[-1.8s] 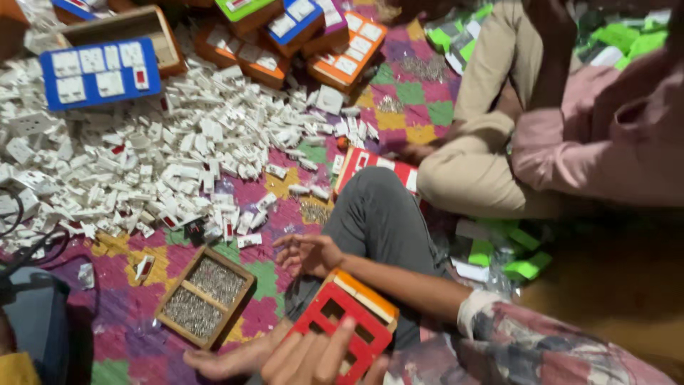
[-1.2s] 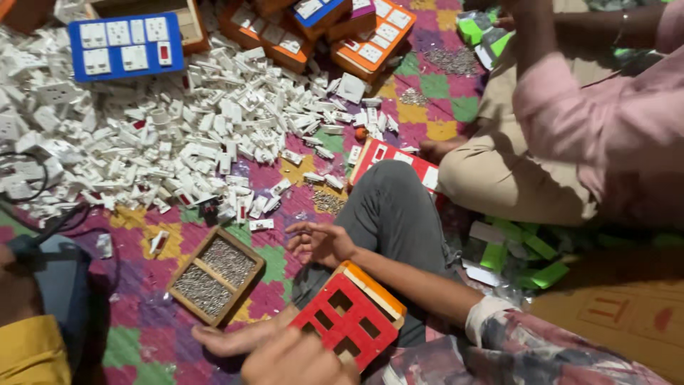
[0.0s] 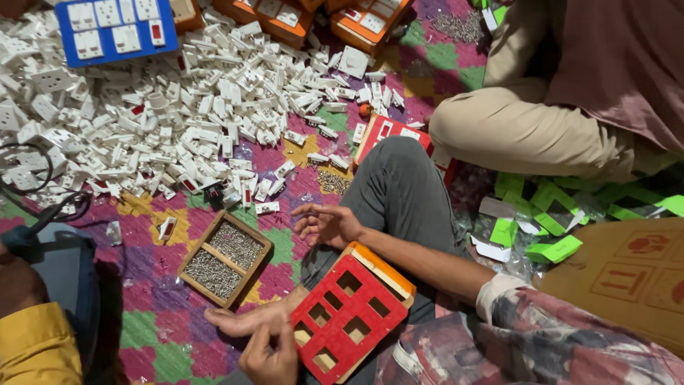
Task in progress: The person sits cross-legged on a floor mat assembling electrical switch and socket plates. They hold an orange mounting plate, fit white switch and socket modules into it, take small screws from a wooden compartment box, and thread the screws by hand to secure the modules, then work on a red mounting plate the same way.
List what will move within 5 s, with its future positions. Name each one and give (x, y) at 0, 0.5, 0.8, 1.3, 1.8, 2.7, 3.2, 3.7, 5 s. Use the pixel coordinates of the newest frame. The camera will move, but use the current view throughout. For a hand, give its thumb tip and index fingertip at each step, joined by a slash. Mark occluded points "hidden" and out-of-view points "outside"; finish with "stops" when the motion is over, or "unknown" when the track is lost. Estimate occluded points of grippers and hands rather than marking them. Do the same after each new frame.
red mounting plate with cutouts: (344, 319) (344, 319) (344, 319) (344, 319) (335, 336) (319, 331) outside outside (351, 341)
wooden switchboard box with orange sides: (379, 275) (379, 275) (379, 275) (379, 275) (379, 275) (407, 301) (393, 304) (373, 304) (356, 277)
left hand: (285, 318)/(278, 328) (361, 315)/(284, 300) (323, 293)/(301, 268) (325, 313)/(293, 295) (321, 320)/(292, 308) (335, 319)/(308, 313) (287, 349)/(267, 362) (279, 375)/outside (370, 284)/(339, 263)
right hand: (316, 207)/(293, 215) (317, 203)/(293, 212) (318, 203)/(294, 211) (317, 201)/(294, 210) (320, 202)/(296, 211) (381, 285)/(376, 262) (370, 276)/(361, 261) (379, 109)/(412, 61) unknown

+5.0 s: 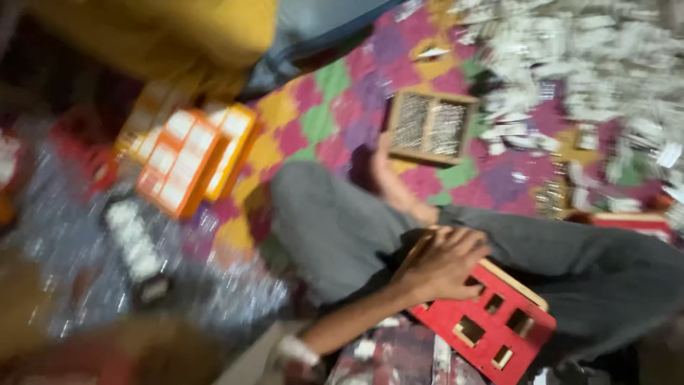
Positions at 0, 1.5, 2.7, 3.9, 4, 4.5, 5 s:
red mounting plate with cutouts: (483, 319) (459, 322) (479, 149) (583, 293) (519, 302) (471, 272) (471, 269)
wooden switchboard box with orange sides: (486, 278) (435, 285) (425, 165) (401, 123) stops
wooden two-compartment screw tray: (430, 127) (441, 131) (392, 105) (459, 140) (458, 141) (456, 133) (444, 143)
left hand: (478, 292)/(484, 253) (415, 164)/(444, 97) (378, 156)/(393, 79) (429, 182)/(483, 124) (427, 178)/(481, 125) (501, 168)/(506, 107) (472, 127)/(461, 106)

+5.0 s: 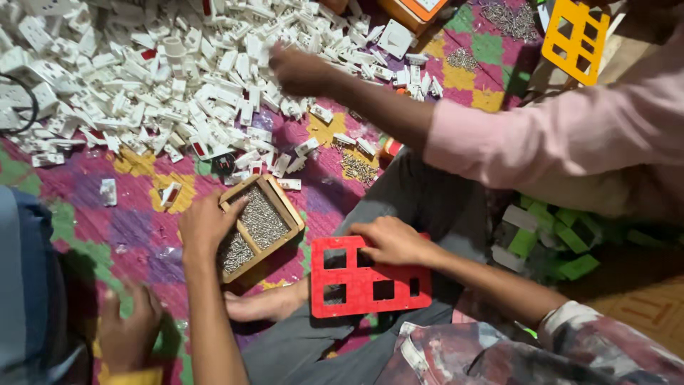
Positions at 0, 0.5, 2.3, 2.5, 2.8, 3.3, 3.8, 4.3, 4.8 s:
red mounting plate with cutouts: (371, 275) (370, 273) (375, 275) (375, 274) (373, 276) (346, 251) (341, 249) (339, 247) (334, 249)
left hand: (248, 200)/(225, 194) (238, 194)/(218, 194) (331, 293)/(340, 291) (335, 292)/(343, 291) (334, 297)/(343, 292) (331, 306)/(324, 290) (311, 296)/(313, 278) (282, 307)/(300, 278) (300, 297)/(300, 276)
right hand: (362, 252)/(350, 236) (361, 250)/(349, 231) (276, 194)/(250, 180) (273, 190)/(262, 179) unknown

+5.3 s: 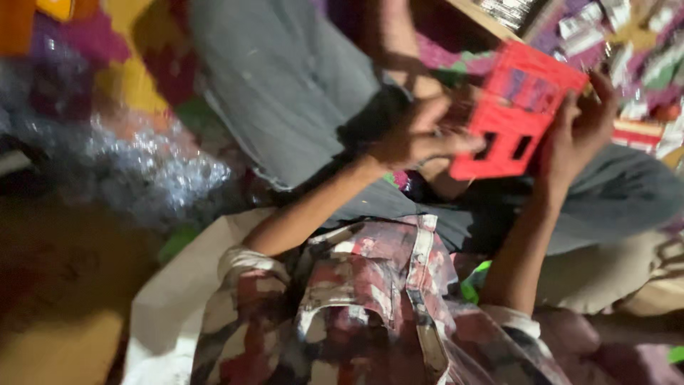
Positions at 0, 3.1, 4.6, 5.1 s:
red mounting plate with cutouts: (515, 112) outside outside outside
left hand: (469, 145)/(494, 101) (486, 21)/outside unknown
right hand: (569, 97)/(591, 78) outside outside outside

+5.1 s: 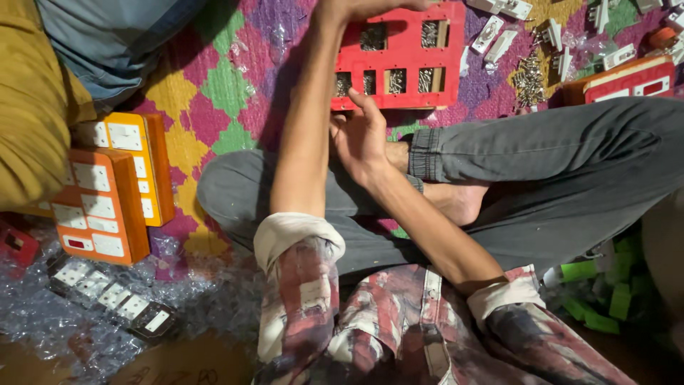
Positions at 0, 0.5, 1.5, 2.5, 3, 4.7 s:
red mounting plate with cutouts: (391, 53) (388, 60) (525, 79) (414, 117) (456, 138) (440, 137)
left hand: (443, 2)/(412, 5) (348, 44)/(321, 28) (337, 48)/(321, 40) (337, 123)/(334, 95) (361, 129)/(419, 121) (378, 133)/(401, 120)
right hand: (357, 95)/(331, 96) (420, 135)/(400, 137) (535, 76)/(535, 72) (492, 111)/(486, 91) (552, 60)/(523, 66) unknown

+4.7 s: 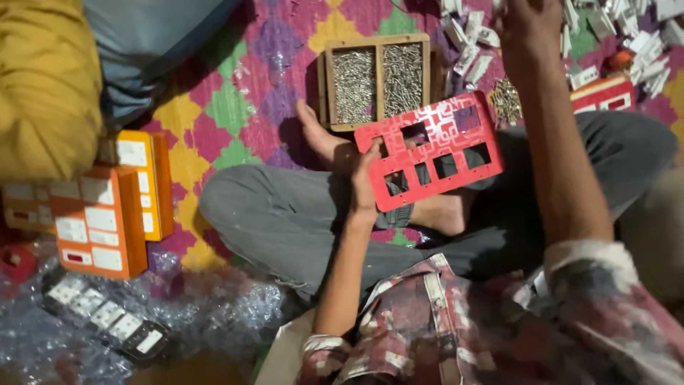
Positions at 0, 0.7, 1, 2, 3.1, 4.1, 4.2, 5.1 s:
red mounting plate with cutouts: (430, 150) (432, 151) (434, 152) (442, 145) (430, 148) (426, 148) (424, 152) (391, 194)
white module with red indicator: hidden (431, 120) (426, 130) (382, 149) (384, 138) (379, 139) (377, 143) (334, 183)
left hand: (372, 147)/(393, 135) (377, 152)/(397, 139) (379, 154)/(399, 143) (399, 149)/(391, 126) (389, 145)/(369, 126) (387, 141)/(355, 116) (382, 144)/(350, 125) (337, 178)/(330, 160)

